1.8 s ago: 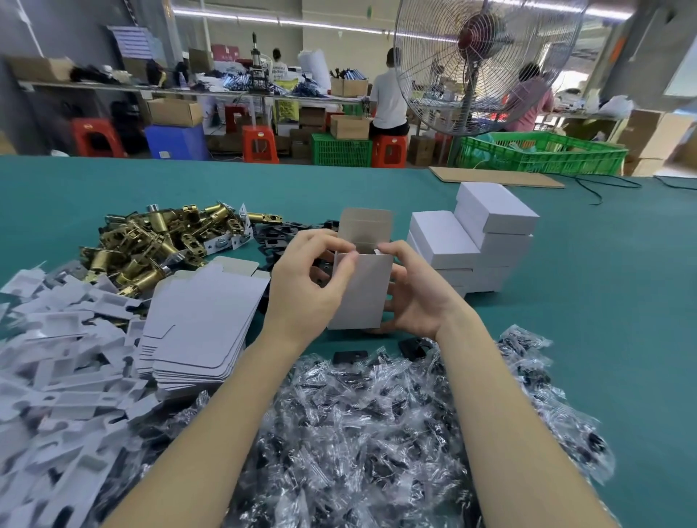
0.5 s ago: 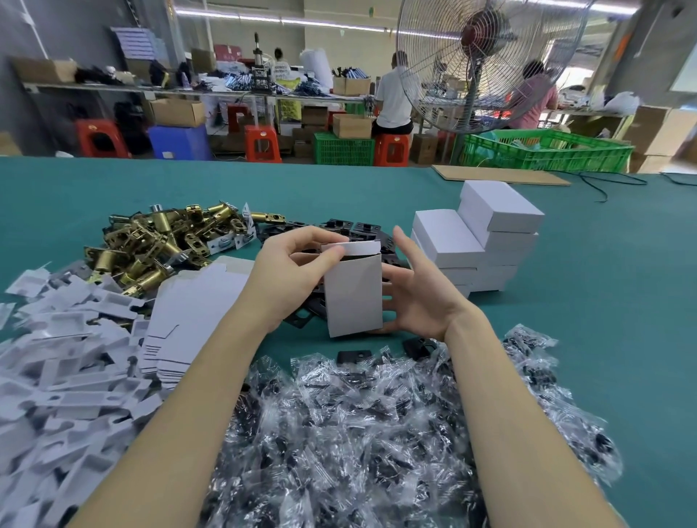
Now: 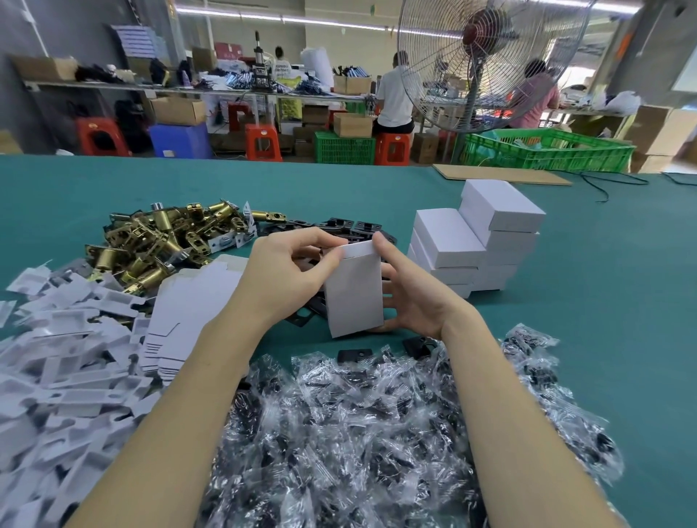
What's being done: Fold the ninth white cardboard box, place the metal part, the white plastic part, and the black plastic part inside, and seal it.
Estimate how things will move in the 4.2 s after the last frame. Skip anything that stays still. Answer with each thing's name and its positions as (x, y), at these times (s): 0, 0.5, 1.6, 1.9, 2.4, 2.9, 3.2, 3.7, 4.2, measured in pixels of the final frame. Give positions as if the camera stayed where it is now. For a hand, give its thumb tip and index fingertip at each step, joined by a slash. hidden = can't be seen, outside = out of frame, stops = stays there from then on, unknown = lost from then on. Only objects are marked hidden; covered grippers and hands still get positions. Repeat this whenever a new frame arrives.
white cardboard box: (354, 290) (353, 293) (354, 293) (353, 293) (350, 271) (358, 225) (450, 190) (451, 220) (454, 221)
left hand: (337, 251)/(346, 242) (359, 260)/(349, 251) (347, 250)/(356, 240) (341, 248)/(353, 240) (305, 244)/(321, 252) (310, 247)/(320, 249) (339, 267)/(351, 279) (347, 272)/(360, 290) (348, 275)/(360, 293)
right hand: (372, 234)/(343, 274) (367, 235)/(341, 267) (368, 241)/(346, 272) (367, 242)/(345, 271) (350, 300)/(351, 243) (364, 248)/(378, 204) (436, 205)/(475, 178) (433, 235)/(453, 216) (465, 246)/(458, 212)

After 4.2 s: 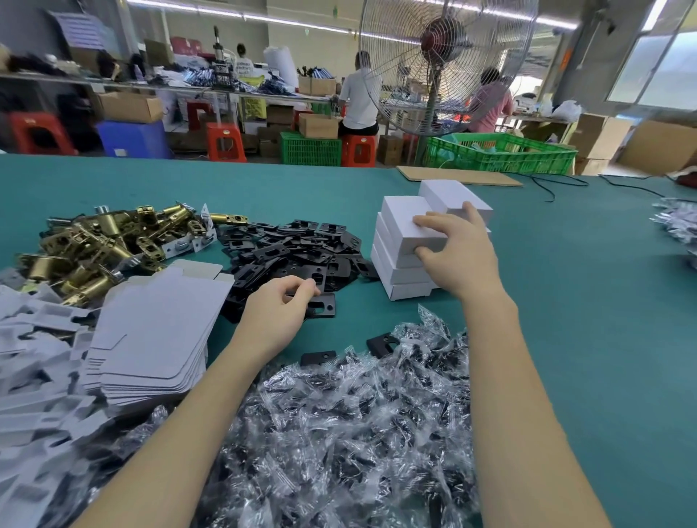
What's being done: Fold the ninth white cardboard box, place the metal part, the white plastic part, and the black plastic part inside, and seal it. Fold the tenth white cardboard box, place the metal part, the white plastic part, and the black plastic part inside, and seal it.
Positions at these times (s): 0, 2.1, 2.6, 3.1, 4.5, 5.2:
white cardboard box: (161, 322) (162, 321) (194, 301) (284, 230) (283, 245) (296, 249)
right hand: (423, 245)/(416, 213) (226, 302)/(193, 304) (218, 291)/(228, 279) (312, 238)/(313, 237) (321, 234)/(284, 216) (299, 248)/(297, 184)

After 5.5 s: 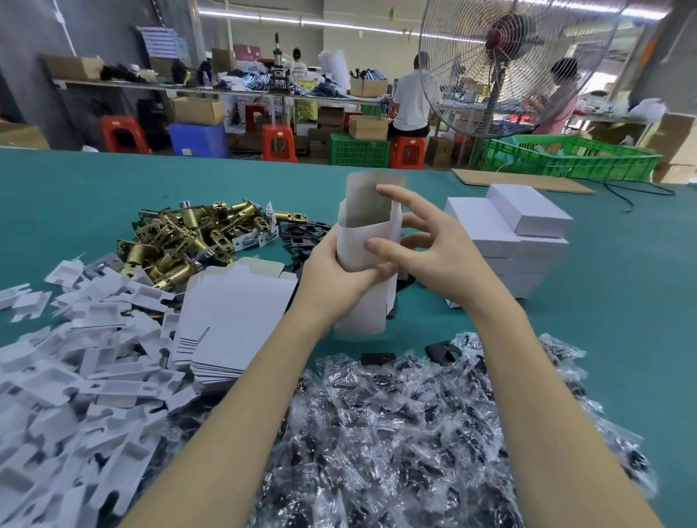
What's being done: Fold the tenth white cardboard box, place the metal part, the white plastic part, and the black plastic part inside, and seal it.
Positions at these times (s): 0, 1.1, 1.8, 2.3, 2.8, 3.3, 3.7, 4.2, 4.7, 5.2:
white cardboard box: (367, 253) (380, 267) (381, 281) (382, 288) (380, 289) (383, 293) (379, 288) (404, 286) (414, 283) (408, 281)
left hand: (400, 264)/(376, 231) (368, 244)/(364, 208) (356, 234)/(370, 217) (366, 219)/(365, 228) (354, 212)/(375, 216) (368, 216)/(392, 220) (356, 218)/(372, 208) (360, 228)/(373, 218) (372, 240)/(389, 212) (370, 228)/(382, 211)
right hand: (371, 242)/(375, 189) (399, 238)/(395, 214) (395, 241)/(392, 216) (390, 244)/(385, 220) (388, 246)/(376, 220) (396, 253)/(361, 233) (383, 241)/(375, 214) (390, 224)/(404, 224) (403, 214)/(416, 218) (404, 207)/(400, 209)

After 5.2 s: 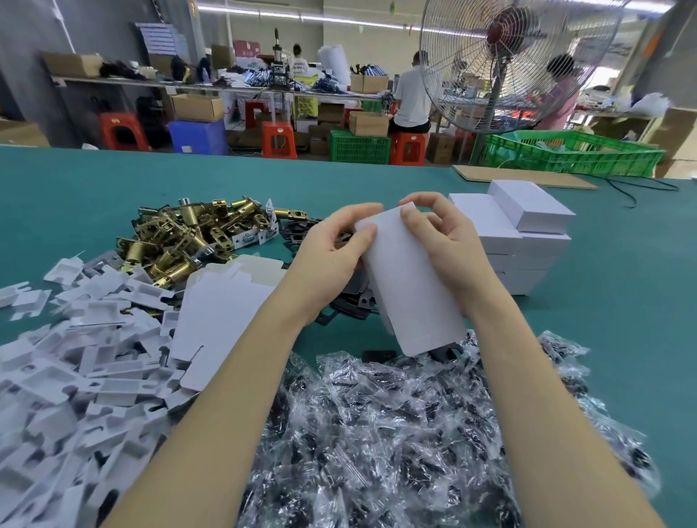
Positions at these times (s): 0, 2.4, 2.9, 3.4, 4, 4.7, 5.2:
white cardboard box: (409, 279) hidden hidden (365, 273) (381, 269) stops
brass metal latch: hidden (169, 274) (260, 229) (366, 176) (412, 194) (391, 228) (380, 228)
right hand: (405, 204)/(401, 206) (188, 283)/(183, 259) unknown

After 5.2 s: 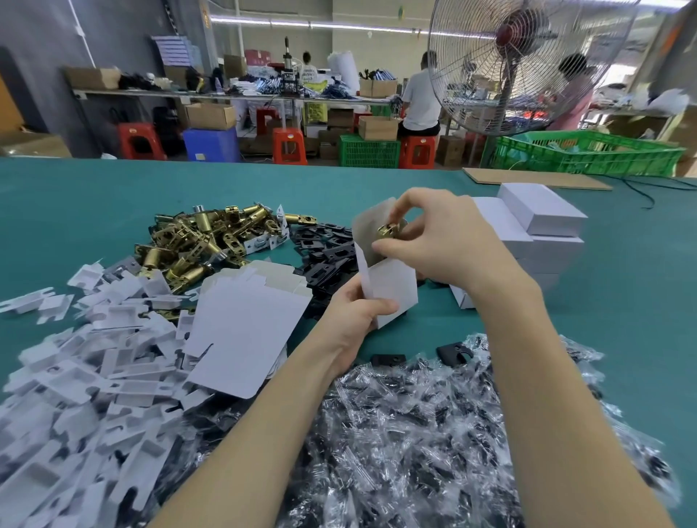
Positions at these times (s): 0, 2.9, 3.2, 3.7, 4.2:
white plastic part: hidden (369, 219) (435, 219) (404, 216) (398, 234)
right hand: (374, 239)/(391, 226) (366, 210)/(380, 218) (433, 206)/(450, 216) (410, 206)/(418, 209) (401, 224)/(401, 226)

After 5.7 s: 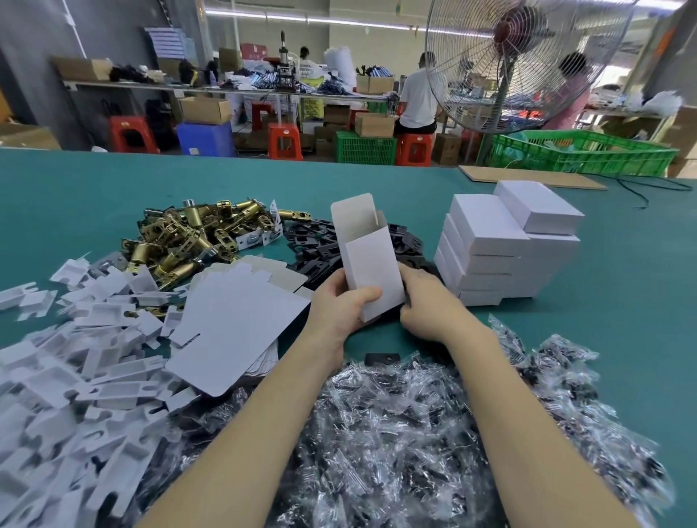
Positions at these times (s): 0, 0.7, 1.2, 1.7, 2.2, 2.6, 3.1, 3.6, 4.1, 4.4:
white cardboard box: (369, 261) (375, 262) (403, 273) (403, 277) (404, 277) (400, 274) (403, 274) (390, 266) stops
black plastic plate: hidden (420, 241) (435, 198) (404, 243) hidden hidden hidden hidden hidden hidden
left hand: (379, 292)/(373, 268) (383, 295)/(378, 270) (406, 307)/(396, 280) (411, 317)/(397, 282) (405, 315)/(396, 283) (399, 318)/(394, 276) (399, 311)/(395, 269) (396, 311)/(386, 272) stops
right hand: (409, 307)/(391, 263) (426, 235)/(422, 231) (448, 182)/(444, 178) (411, 233)/(403, 239) (409, 238)/(402, 254) (421, 224)/(401, 248) (435, 255)/(400, 263) (444, 311)/(442, 307) (467, 312)/(454, 302) (491, 338)/(473, 316)

